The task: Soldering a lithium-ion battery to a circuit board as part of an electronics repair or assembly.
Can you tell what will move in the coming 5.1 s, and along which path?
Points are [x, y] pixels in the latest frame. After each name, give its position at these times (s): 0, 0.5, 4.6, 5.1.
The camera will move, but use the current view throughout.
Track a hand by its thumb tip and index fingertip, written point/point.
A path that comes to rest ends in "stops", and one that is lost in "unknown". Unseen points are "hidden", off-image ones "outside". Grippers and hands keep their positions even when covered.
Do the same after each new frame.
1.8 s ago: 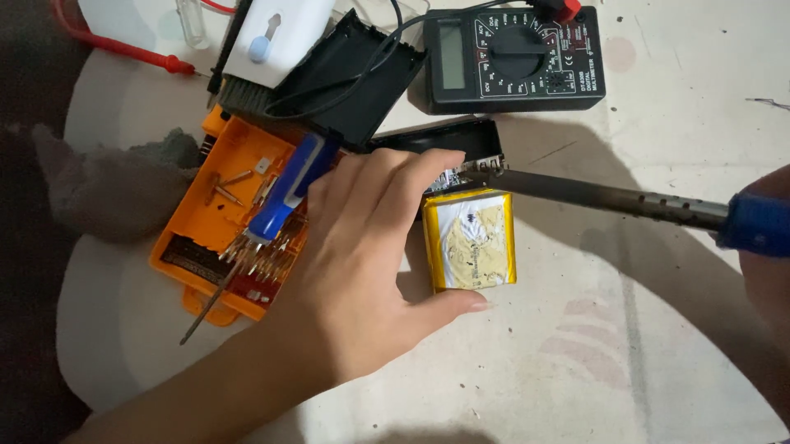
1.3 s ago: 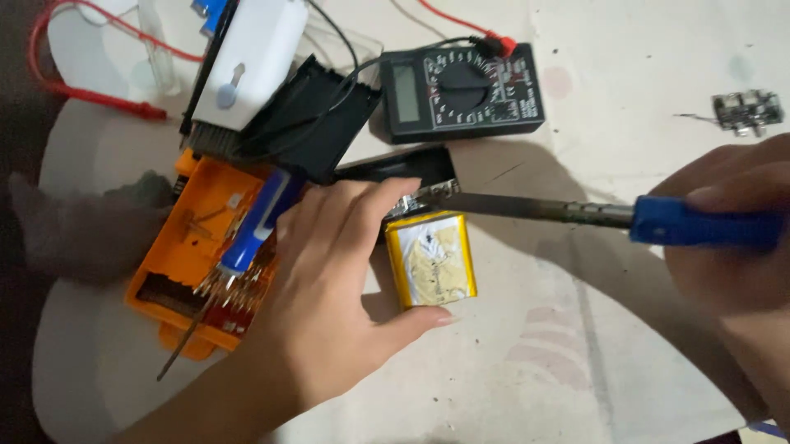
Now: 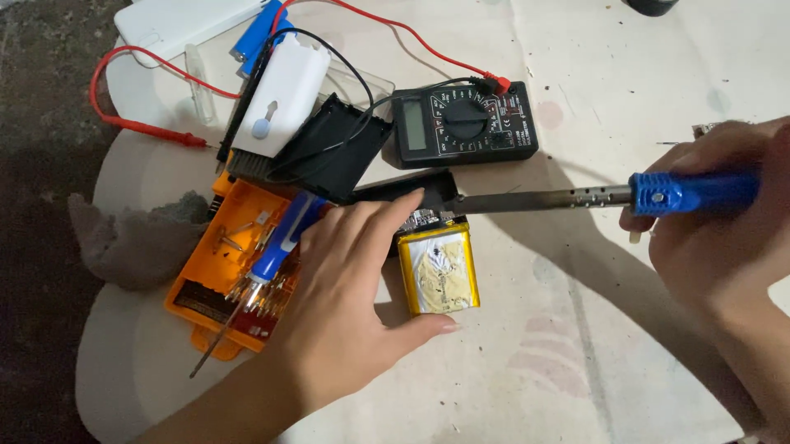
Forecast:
blue-handled soldering iron: [630, 195] [656, 157] hidden hidden
right hand: [752, 143]/[699, 177] [742, 121]/[710, 135] unknown

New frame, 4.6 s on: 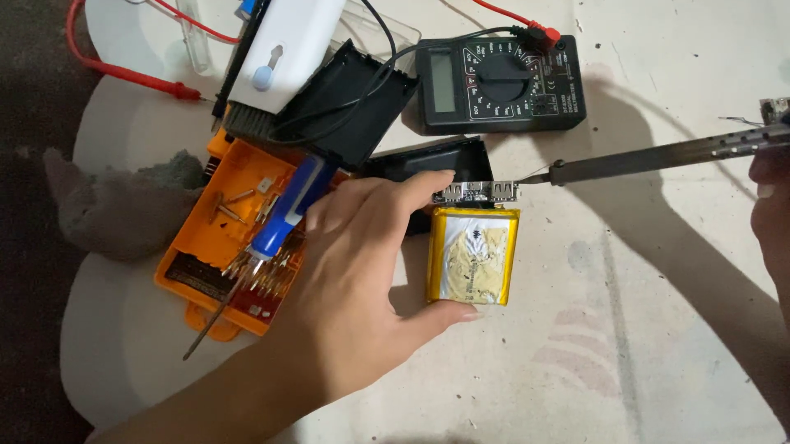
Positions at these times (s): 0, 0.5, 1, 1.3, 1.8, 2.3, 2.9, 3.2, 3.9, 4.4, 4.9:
blue-handled soldering iron: hidden hidden [755, 34] [648, 59] [584, 111] [582, 122] stops

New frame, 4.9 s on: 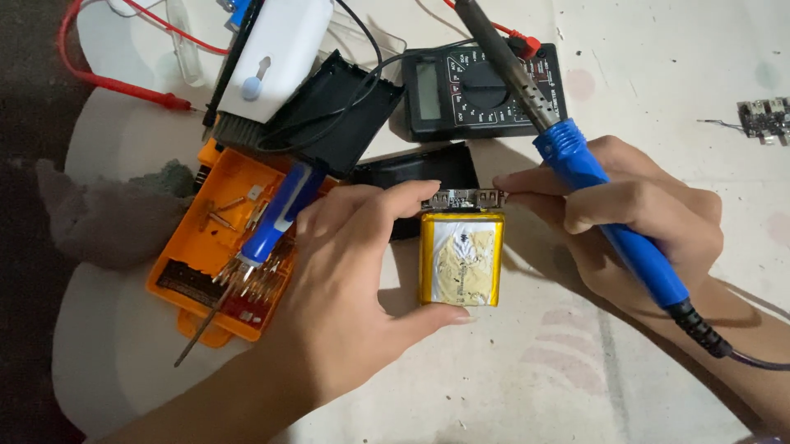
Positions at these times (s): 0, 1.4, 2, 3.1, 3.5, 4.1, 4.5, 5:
blue-handled soldering iron: [552, 128] [558, 66] [605, 101] [648, 98] [670, 85] [657, 89] [690, 76] [694, 67]
yellow-edged silver battery with attached circuit board: [462, 253] [452, 266] [453, 267] [461, 262] [459, 252] stops
left hand: [462, 322]/[430, 190] [453, 328]/[426, 208] [451, 331]/[427, 196] [455, 329]/[430, 183] [451, 320]/[427, 167] [456, 323]/[429, 168] [456, 323]/[429, 167] [457, 322]/[422, 165]
right hand: [532, 192]/[575, 230] outside/[575, 32] [656, 7]/[630, 80] outside/[684, 74] outside/[750, 44] outside/[723, 46] outside/[756, 40] outside/[765, 31]

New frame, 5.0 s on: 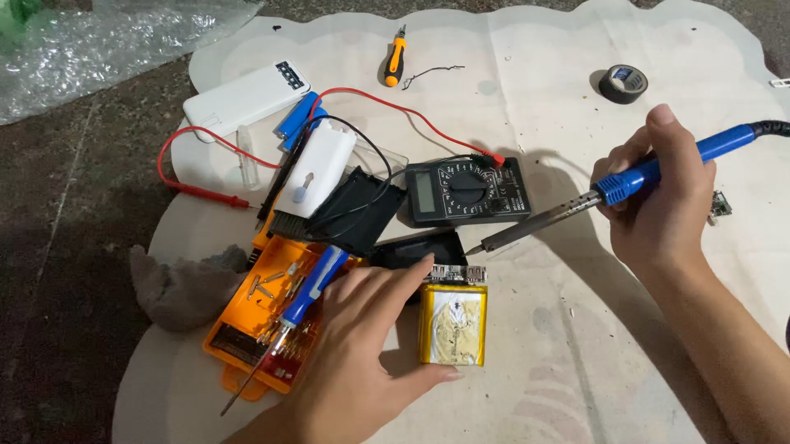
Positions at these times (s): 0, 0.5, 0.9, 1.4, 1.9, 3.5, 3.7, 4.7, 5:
blue-handled soldering iron: [599, 194] [604, 187] [607, 187] [610, 207] [508, 217] [469, 221] [469, 219] [469, 215] [480, 212]
yellow-edged silver battery with attached circuit board: [453, 319] [445, 320] [445, 337] [394, 314] [378, 318] [428, 350] [415, 335] [408, 329] [403, 329]
left hand: [457, 374]/[427, 258] [431, 352]/[430, 253] [420, 334]/[445, 316] [374, 309]/[417, 323] [362, 355]/[392, 341] [378, 249]/[384, 236] [413, 347]/[394, 250] [418, 342]/[429, 280] [421, 351]/[430, 286]
right hand: [657, 110]/[634, 175] [662, 107]/[640, 166] [663, 107]/[642, 169] [674, 110]/[613, 184] [617, 185]/[553, 209] [484, 314]/[532, 276] [484, 313]/[532, 275] [471, 307]/[519, 282] [468, 309]/[524, 291]

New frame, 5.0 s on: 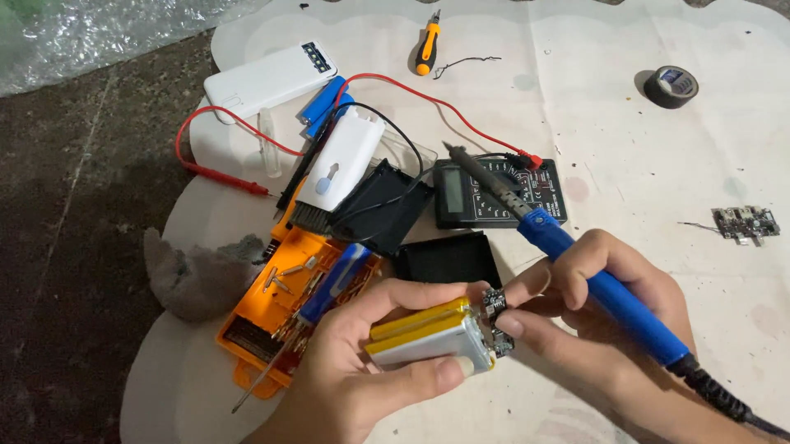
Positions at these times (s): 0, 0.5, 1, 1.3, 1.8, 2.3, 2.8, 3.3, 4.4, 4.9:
blue-handled soldering iron: [526, 217] [521, 227] [649, 199] [643, 215] [638, 229] [630, 237] [642, 241] [645, 237] [639, 236] [637, 235]
yellow-edged silver battery with attached circuit board: [434, 339] [436, 340] [407, 325] [406, 330] stops
left hand: [459, 368]/[466, 295] [454, 352]/[462, 293] [425, 321]/[418, 283] [425, 324]/[419, 284] [434, 332]/[424, 292] [425, 326]/[414, 288] [428, 330]/[417, 290] stops
right hand: [504, 322]/[571, 308] [495, 332]/[569, 317] [777, 157]/[657, 141] [758, 143]/[636, 201] [671, 175]/[664, 227] [670, 184]/[677, 244] [681, 185]/[665, 240] [686, 179]/[680, 239] [678, 180]/[692, 244] [678, 178]/[688, 238]

